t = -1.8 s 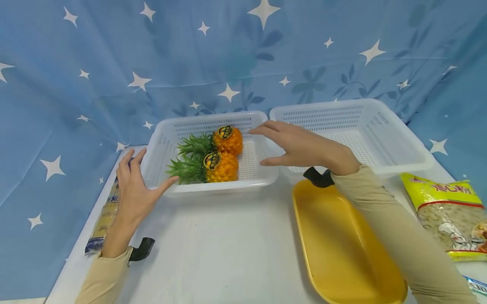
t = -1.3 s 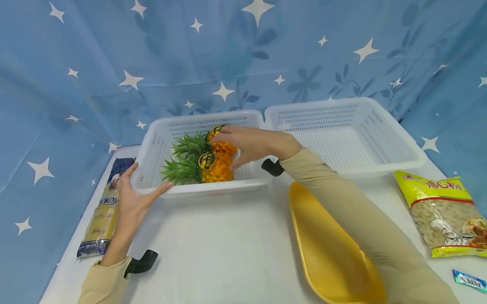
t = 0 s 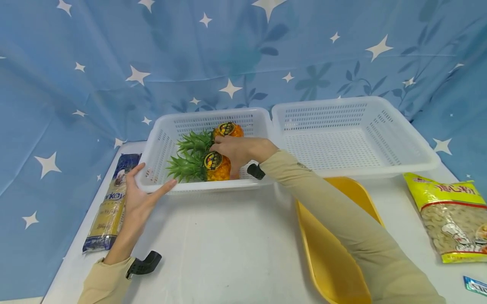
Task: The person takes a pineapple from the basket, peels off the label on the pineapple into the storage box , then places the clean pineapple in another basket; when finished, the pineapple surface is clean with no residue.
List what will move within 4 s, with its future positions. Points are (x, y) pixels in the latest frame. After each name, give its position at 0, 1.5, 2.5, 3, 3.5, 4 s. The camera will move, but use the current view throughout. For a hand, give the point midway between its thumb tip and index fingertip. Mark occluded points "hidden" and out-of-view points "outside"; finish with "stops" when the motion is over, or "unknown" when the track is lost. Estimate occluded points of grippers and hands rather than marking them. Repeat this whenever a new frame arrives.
toy pineapple: (208, 167) (208, 168) (207, 168) (208, 165) (211, 160) (214, 152)
round black and gold label: (213, 160) (211, 161) (209, 162) (208, 158) (211, 153) (218, 143)
right hand: (222, 166) (221, 164) (220, 166) (221, 163) (225, 158) (232, 151)

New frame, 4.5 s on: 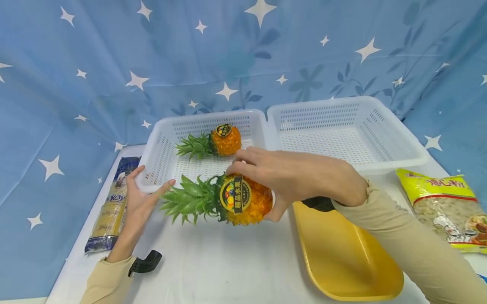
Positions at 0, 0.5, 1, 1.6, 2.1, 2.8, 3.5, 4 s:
toy pineapple: (227, 199) (242, 226) (241, 224) stops
round black and gold label: (235, 195) (248, 222) (251, 219) stops
left hand: (158, 175) (158, 174) (158, 173) (153, 175) (212, 203) (235, 221) stops
right hand: (250, 198) (262, 225) (260, 225) (265, 222) (265, 223) (264, 224) (262, 215) (247, 214)

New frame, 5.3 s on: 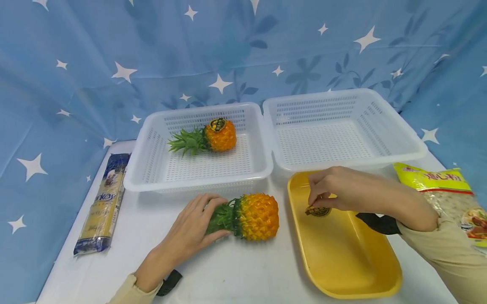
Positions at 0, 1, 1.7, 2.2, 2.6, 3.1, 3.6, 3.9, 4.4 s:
round black and gold label: (318, 210) (309, 220) stops
right hand: (315, 213) (310, 214) (309, 222) (310, 226) (291, 206) (257, 214) stops

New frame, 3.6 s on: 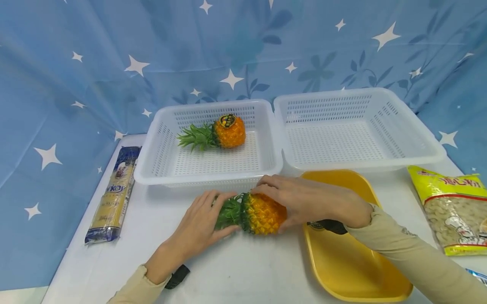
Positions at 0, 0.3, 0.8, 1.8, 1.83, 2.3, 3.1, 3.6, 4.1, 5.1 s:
toy pineapple: (248, 213) (248, 212) (248, 212) (248, 213) (249, 213) (281, 199) (363, 122) (362, 128) (351, 142) (351, 146)
left hand: (241, 212) (242, 212) (242, 211) (241, 213) (241, 214) (233, 203) (310, 182) (311, 163) (308, 154) (309, 155)
right hand: (267, 213) (268, 215) (267, 213) (267, 216) (268, 216) (304, 201) (389, 130) (389, 132) (373, 141) (373, 146)

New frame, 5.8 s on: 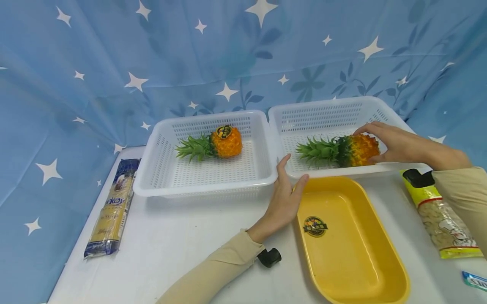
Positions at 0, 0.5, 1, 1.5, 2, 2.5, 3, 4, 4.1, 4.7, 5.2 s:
toy pineapple: (215, 144) (215, 144) (215, 144) (215, 144) (215, 144) (212, 145) (212, 148) (211, 149) (211, 149) (195, 135) (219, 185)
round black and gold label: (224, 132) (224, 132) (224, 132) (224, 132) (224, 132) (222, 131) (223, 141) (223, 142) (223, 143) (219, 131) (256, 184)
left hand: (303, 163) (300, 165) (245, 207) (159, 178) (151, 179) (152, 178) (152, 179) (154, 179) (154, 179) stops
right hand: (364, 149) (346, 151) (312, 165) (246, 127) (228, 128) (227, 132) (225, 140) (227, 148) (227, 148) (218, 136) (250, 184)

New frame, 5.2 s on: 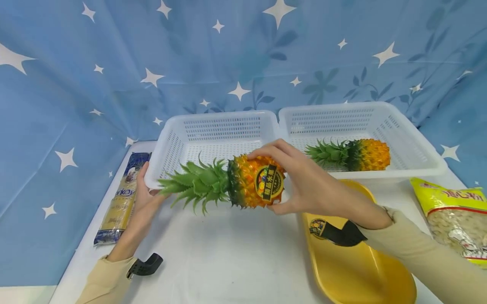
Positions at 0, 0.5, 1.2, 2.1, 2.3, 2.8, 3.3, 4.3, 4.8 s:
toy pineapple: (232, 182) (244, 230) (247, 231) stops
round black and gold label: (269, 182) (272, 227) (268, 226) (266, 224) (266, 224) (266, 224) (267, 227) (269, 235) (325, 228)
left hand: (161, 174) (163, 173) (157, 173) (244, 228) (243, 228) (244, 229) stops
right hand: (262, 183) (270, 229) (267, 231) (269, 231) (269, 232) (269, 225) (259, 233) (271, 233) (327, 230)

